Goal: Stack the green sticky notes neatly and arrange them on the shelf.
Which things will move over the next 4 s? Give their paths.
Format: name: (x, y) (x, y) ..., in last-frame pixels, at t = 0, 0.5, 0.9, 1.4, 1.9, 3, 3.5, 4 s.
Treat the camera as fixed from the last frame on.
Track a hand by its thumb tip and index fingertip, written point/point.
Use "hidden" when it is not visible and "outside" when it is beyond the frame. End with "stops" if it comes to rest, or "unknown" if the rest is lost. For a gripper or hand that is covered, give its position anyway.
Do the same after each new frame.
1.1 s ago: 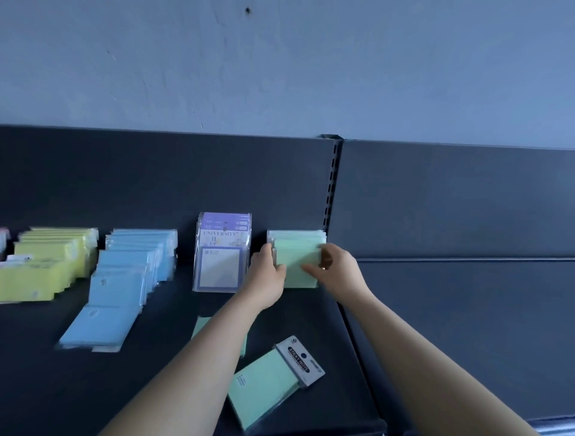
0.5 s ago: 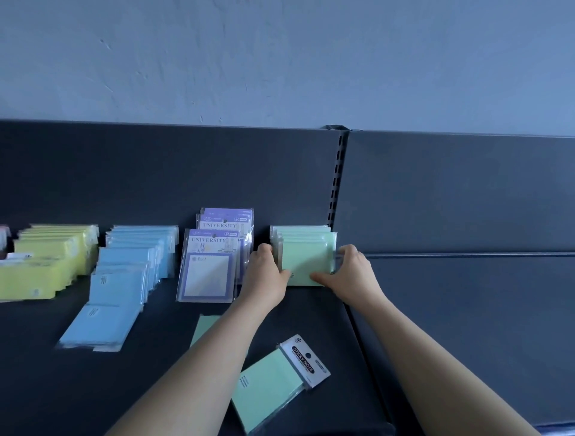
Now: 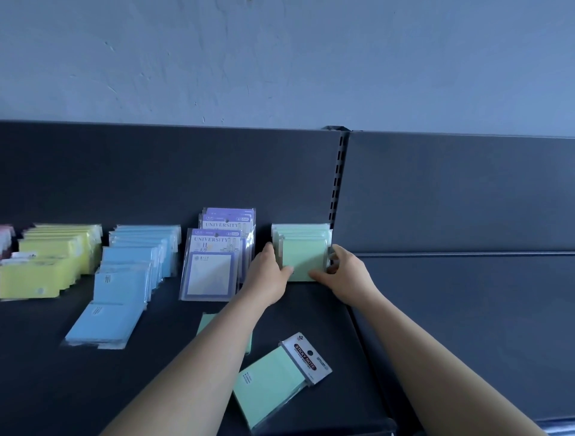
stack of purple memo pad packs: (217, 256) (216, 257) (222, 250) (223, 244) stops
stack of blue sticky note packs: (128, 280) (128, 280) (128, 280) (128, 280) (134, 272) (138, 262) stops
left hand: (290, 263)/(270, 241) (215, 268)/(198, 244) (216, 278)/(208, 256) (214, 274)/(197, 254) (133, 301)/(102, 279) (134, 293)/(120, 269) (126, 290)/(118, 275) (116, 288)/(81, 263)
right hand: (311, 274)/(325, 264) (261, 271)/(273, 244) (237, 289)/(250, 269) (242, 275)/(257, 269) (187, 290)/(201, 269) (151, 297)/(157, 291) (159, 296)/(161, 294) (173, 297)/(191, 277)

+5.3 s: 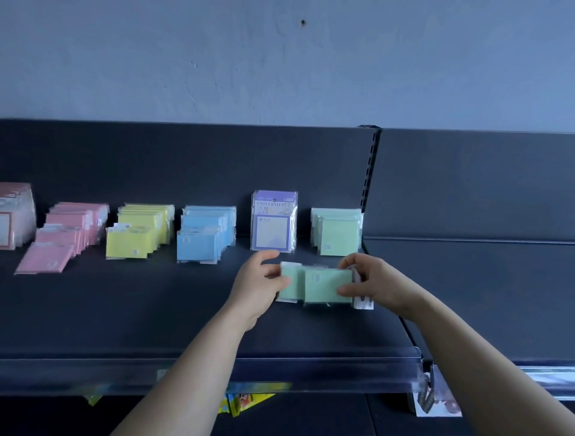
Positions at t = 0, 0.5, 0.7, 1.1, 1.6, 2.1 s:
green sticky note pack: (293, 281) (336, 256) (337, 243) hidden hidden hidden
green sticky note pack with white header: (332, 286) (354, 260) (353, 244) stops
left hand: (288, 279)/(277, 254) (330, 264)/(330, 245) (329, 248)/(326, 231) (326, 250)/(317, 235) (328, 256)/(315, 237) (326, 247)/(314, 235)
right hand: (338, 293)/(338, 273) (349, 270)/(356, 258) (350, 254)/(357, 242) (347, 258)/(367, 229) (351, 261)/(376, 225) (359, 247)/(381, 223)

